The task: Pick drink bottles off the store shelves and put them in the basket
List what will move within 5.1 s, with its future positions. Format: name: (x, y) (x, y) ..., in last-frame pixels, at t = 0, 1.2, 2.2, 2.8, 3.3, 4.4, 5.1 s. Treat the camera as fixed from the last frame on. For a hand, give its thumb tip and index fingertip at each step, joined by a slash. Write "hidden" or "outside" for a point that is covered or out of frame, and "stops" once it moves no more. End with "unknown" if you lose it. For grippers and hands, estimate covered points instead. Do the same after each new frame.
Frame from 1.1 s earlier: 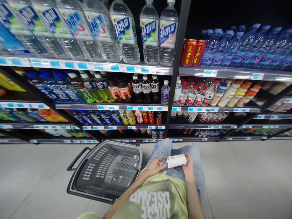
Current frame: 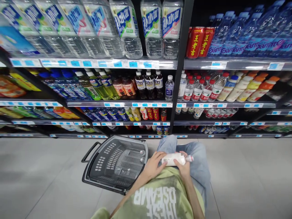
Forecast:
clear water bottle with white label: (176, 159) (131, 167) (141, 166) (141, 167) (140, 165) hidden hidden
left hand: (166, 163)/(168, 156) (131, 167)/(127, 167) (145, 168)/(144, 168) (145, 168)/(145, 167) (139, 152)/(139, 153) unknown
right hand: (174, 159)/(180, 152) (160, 167)/(158, 167) (166, 161)/(165, 165) (165, 161)/(165, 164) (165, 161)/(164, 163) stops

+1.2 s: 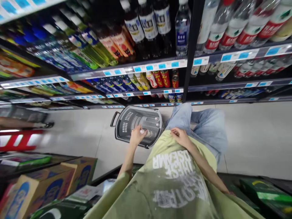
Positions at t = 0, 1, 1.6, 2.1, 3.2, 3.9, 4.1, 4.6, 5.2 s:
clear water bottle with white label: (145, 132) (156, 129) (156, 130) (155, 128) hidden hidden hidden hidden hidden
blue and yellow drink bottle with white cap: (172, 97) (172, 97) (172, 97) (172, 97) hidden (169, 101) (168, 107) (175, 111) (189, 122)
left hand: (146, 131)/(142, 132) (159, 131)/(158, 131) (159, 130)/(159, 130) (152, 119)/(152, 119) unknown
right hand: (171, 133)/(170, 132) (177, 128)/(177, 130) (176, 127)/(176, 130) (176, 127)/(176, 129) (175, 127)/(175, 129) (176, 127)/(175, 128) (176, 127)/(176, 128) (178, 122)/(176, 124) (186, 119)/(179, 121)

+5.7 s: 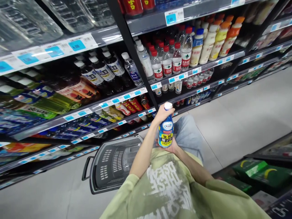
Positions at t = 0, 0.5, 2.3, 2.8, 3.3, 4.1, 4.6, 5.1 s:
blue and yellow drink bottle with white cap: (166, 130) (162, 133) (160, 134) (162, 134) (164, 139) (163, 133) stops
left hand: (176, 109)/(172, 109) (169, 112)/(165, 112) (165, 116)/(161, 115) (170, 118)/(165, 117) (168, 130)/(167, 124) (164, 117)/(163, 115) (164, 118)/(162, 116) (164, 123)/(160, 121)
right hand: (169, 135)/(160, 139) (165, 135)/(162, 143) (162, 135)/(156, 138) (162, 134)/(156, 139) (161, 137)/(158, 141) stops

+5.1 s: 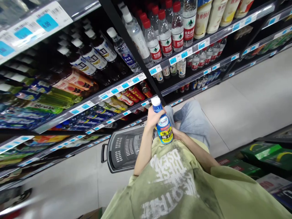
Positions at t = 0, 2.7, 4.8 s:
blue and yellow drink bottle with white cap: (163, 123) (132, 150) (133, 153)
left hand: (165, 111)/(161, 109) (125, 143)/(122, 146) (127, 156)/(127, 154)
right hand: (162, 125)/(160, 130) (164, 130)/(164, 135) (160, 129)/(164, 137)

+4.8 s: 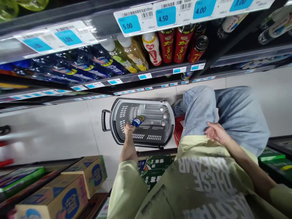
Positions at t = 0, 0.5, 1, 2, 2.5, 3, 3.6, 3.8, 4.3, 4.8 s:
clear water bottle with white label: (276, 29) (276, 29) (276, 29) (276, 29) (280, 35) (283, 42) (224, 113) (223, 117) (222, 119) (224, 118)
right hand: (207, 123)/(206, 133) (204, 122)/(204, 132) (204, 121)/(202, 131) (246, 82)/(240, 82) unknown

